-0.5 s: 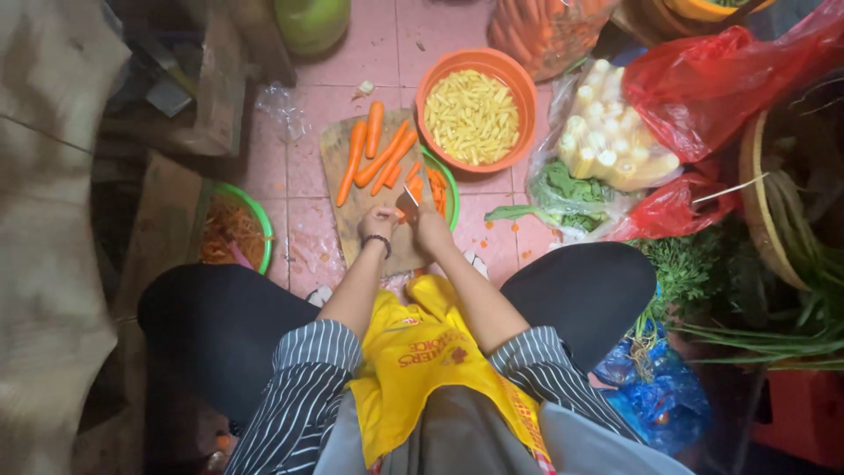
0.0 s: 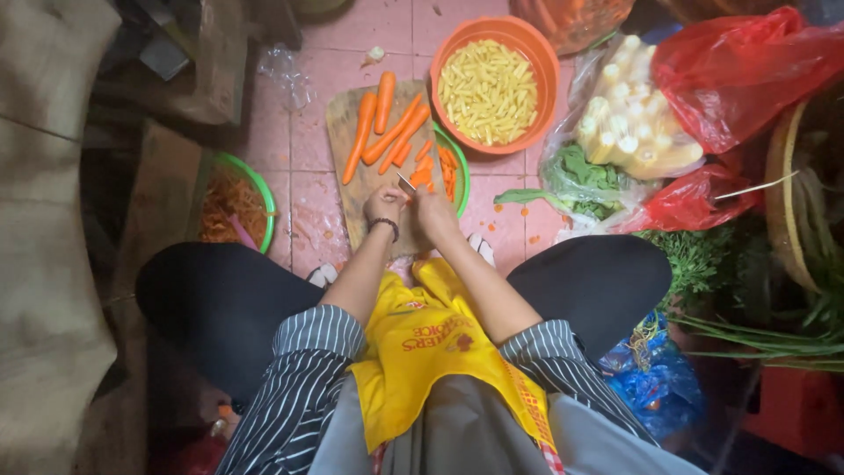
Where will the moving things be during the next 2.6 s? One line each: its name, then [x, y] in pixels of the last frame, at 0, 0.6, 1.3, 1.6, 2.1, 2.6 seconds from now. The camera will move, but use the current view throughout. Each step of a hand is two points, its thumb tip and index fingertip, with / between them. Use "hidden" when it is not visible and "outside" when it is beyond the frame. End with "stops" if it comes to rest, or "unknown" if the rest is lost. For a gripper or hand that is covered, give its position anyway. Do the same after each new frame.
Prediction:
kitchen knife: [407, 186] [416, 188] [452, 173] [425, 180] stops
short carrot piece: hidden hidden [421, 185] [399, 183] [411, 198] [416, 196]
left hand: [407, 196]/[402, 195] [405, 193]/[403, 195] [423, 133]/[421, 127] [385, 176]/[386, 172] [398, 191]/[402, 186] [410, 193]/[410, 188]
right hand: [421, 200]/[422, 197] [421, 203]/[426, 199] [452, 187]/[457, 185] [435, 185]/[441, 169] [428, 191]/[430, 188] [427, 197]/[430, 195]

